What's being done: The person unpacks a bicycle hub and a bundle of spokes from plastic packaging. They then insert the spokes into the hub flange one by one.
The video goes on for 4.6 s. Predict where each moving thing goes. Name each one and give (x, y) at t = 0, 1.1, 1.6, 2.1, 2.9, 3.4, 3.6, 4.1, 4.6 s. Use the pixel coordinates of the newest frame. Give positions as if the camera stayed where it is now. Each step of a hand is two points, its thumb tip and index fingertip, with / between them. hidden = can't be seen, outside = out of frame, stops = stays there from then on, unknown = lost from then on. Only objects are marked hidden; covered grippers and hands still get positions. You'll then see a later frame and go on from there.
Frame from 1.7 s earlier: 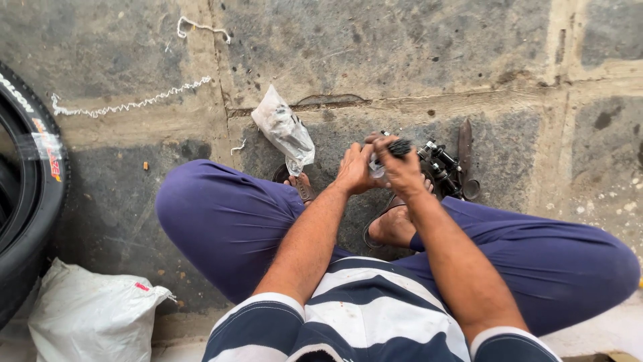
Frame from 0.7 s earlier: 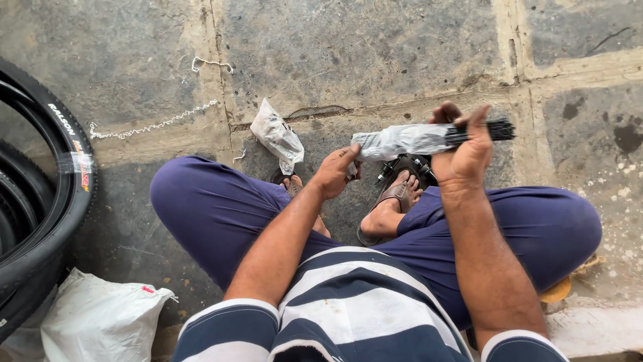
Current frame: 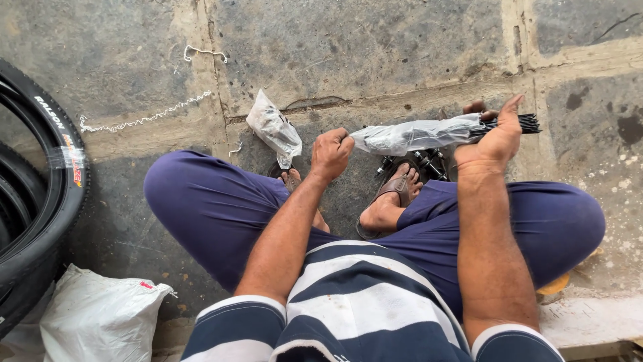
large bundle of black spokes: (452, 132) (481, 137) (486, 132) (488, 129) (489, 124) (478, 129) (459, 137) (454, 133) (436, 140)
clear plastic sleeve: (417, 135) (428, 142) (433, 139) (387, 136) (330, 147) (344, 140) (275, 165) (246, 176) (278, 110)
left hand: (350, 132)/(348, 141) (358, 132)/(359, 134) (358, 138)/(364, 136) (336, 136)/(338, 133) (314, 120)/(310, 125) (308, 103)/(303, 122) (260, 133)/(242, 133) (242, 172)/(233, 175) (294, 109)/(286, 99)
right hand: (522, 97)/(493, 115) (570, 99)/(534, 121) (577, 98)/(538, 119) (575, 98)/(537, 112) (577, 101)/(538, 113) (543, 95)/(514, 113) (496, 100)/(483, 120) (473, 102)/(471, 110) (442, 111)/(445, 118)

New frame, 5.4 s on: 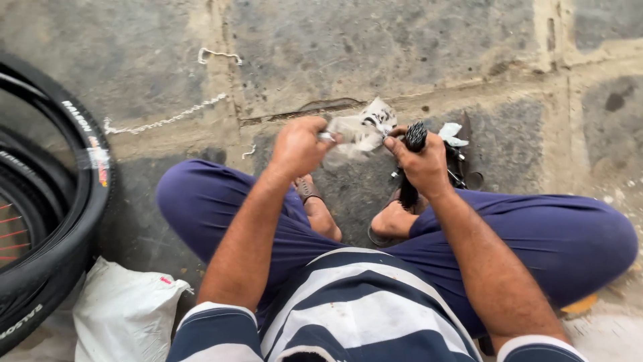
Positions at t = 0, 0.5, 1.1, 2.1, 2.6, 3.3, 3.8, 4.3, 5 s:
large bundle of black spokes: (412, 164) (382, 157) (373, 185) (361, 194) (359, 190) (360, 197) (380, 183) (389, 169) (366, 173)
clear plastic sleeve: (342, 146) (332, 186) (297, 199) hidden hidden hidden hidden hidden hidden
small printed plastic bag: (370, 124) (343, 172) (327, 189) (313, 171) (331, 177) (346, 178) (340, 164) (128, 203) (163, 265)
left hand: (342, 138)/(327, 136) (349, 178)/(342, 167) (328, 199)/(327, 174) (326, 195)/(330, 175) (327, 176)/(312, 169) (334, 182)/(332, 177) (345, 195)/(342, 171) (126, 215)/(110, 214) (218, 166)/(226, 131)
right hand: (385, 141)/(390, 131) (365, 152)/(368, 146) (347, 169)/(355, 172) (341, 194)/(344, 190) (339, 190)/(345, 187) (343, 209)/(344, 205) (361, 179)/(364, 176) (366, 153)/(370, 154) (359, 145)/(356, 140)

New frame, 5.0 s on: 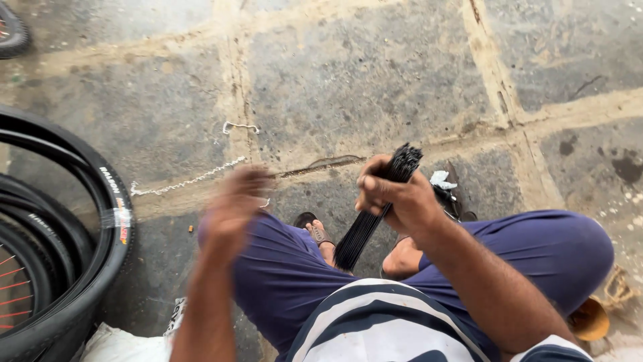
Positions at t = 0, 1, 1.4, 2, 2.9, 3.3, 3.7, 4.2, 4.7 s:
large bundle of black spokes: (376, 207) (342, 234) (348, 232) (356, 231) (359, 232) stops
left hand: (245, 210)/(251, 183) (357, 217)/(366, 207) (365, 222)/(375, 202) (374, 227)/(382, 208) stops
right hand: (369, 183)/(365, 180) (348, 205)/(354, 184) (369, 195)/(373, 172) (384, 177)/(381, 175) (397, 146)/(392, 144) (396, 162)/(395, 155) (387, 156)/(389, 152) (434, 89)/(422, 98) (382, 151)/(382, 150)

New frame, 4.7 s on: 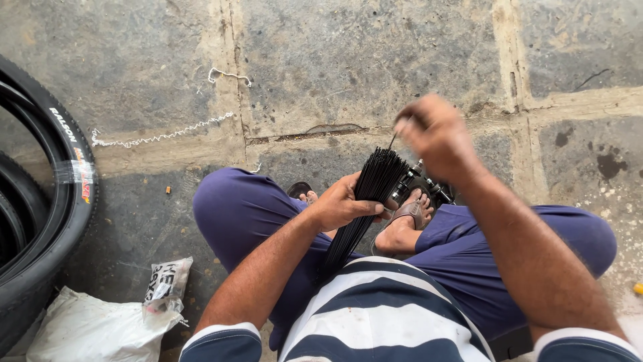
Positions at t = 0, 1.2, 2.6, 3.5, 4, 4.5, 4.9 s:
large bundle of black spokes: (363, 209) (324, 198) (475, 204) hidden hidden hidden hidden
black bicycle hub: (400, 167) (400, 167) (364, 194) (354, 150) (349, 78) (354, 48) (349, 60)
small handful of black spokes: hidden hidden hidden hidden hidden (402, 108) (398, 121)
left hand: (382, 206)/(390, 185) (342, 159)/(342, 158) (366, 197)/(374, 189) (367, 138)/(353, 129) (362, 64)/(361, 32) (368, 32)/(370, 14) (368, 53)/(364, 36)
right hand: (399, 125)/(398, 124) (342, 241)/(310, 231) (457, 195)/(479, 172) unknown

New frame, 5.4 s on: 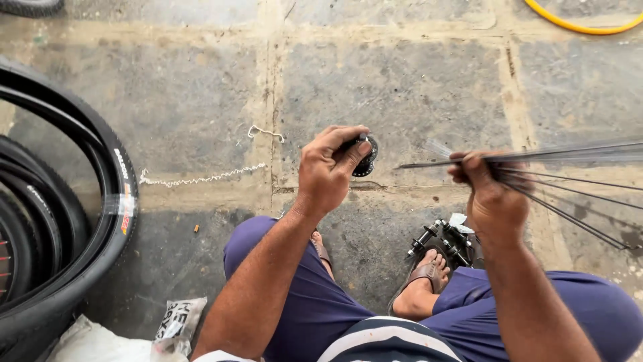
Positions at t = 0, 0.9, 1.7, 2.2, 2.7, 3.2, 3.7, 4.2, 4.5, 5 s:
black bicycle hub: (360, 156) (363, 159) (370, 162) (372, 166) (356, 155) (355, 154) (356, 155) (360, 158) (361, 159) (365, 160)
small handful of black spokes: (517, 166) (538, 166) (512, 148) (402, 127) (424, 175) (421, 186) (436, 161) (442, 156) (435, 157) (449, 150)
left hand: (368, 143)/(368, 131) (376, 153)/(377, 140) (381, 158)/(383, 146) (378, 155)/(380, 143) (359, 146)/(366, 136) (356, 144)/(366, 135) (358, 145)/(367, 138) (362, 147)/(369, 139) (364, 146)/(371, 138) (367, 147)/(375, 140)
right hand: (474, 154)/(470, 155) (521, 155)/(488, 165) (479, 138)/(461, 140) (390, 140)/(396, 147) (400, 171)/(392, 177) (400, 182)/(393, 184) (406, 156)/(399, 156) (414, 149)/(403, 153) (405, 149)/(394, 154) (428, 143)/(405, 150)

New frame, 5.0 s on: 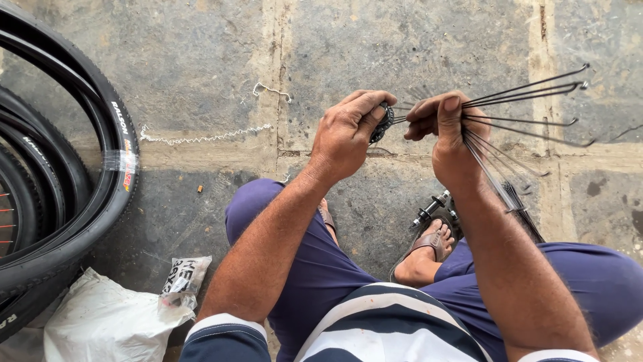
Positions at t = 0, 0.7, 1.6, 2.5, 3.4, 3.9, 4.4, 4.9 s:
black bicycle hub: (380, 122) (374, 119) (374, 120) (375, 122) (373, 125) (372, 127) (372, 130) (371, 138)
small handful of black spokes: (474, 114) (458, 120) (478, 115) (477, 132) (445, 136) (457, 112) (469, 135) (442, 130)
left hand: (383, 107)/(392, 100) (374, 104)/(386, 97) (372, 106)/(384, 100) (372, 106)/(385, 101) (373, 106)/(387, 102) (368, 109)/(385, 106) (366, 114)/(383, 109) (362, 120)/(376, 117)
right hand: (453, 104)/(425, 112) (437, 101)/(423, 108) (455, 89)/(434, 102) (444, 105)/(438, 99) (434, 93)/(422, 103) (429, 90)/(410, 97) (454, 84)/(434, 75) (411, 97)/(395, 95)

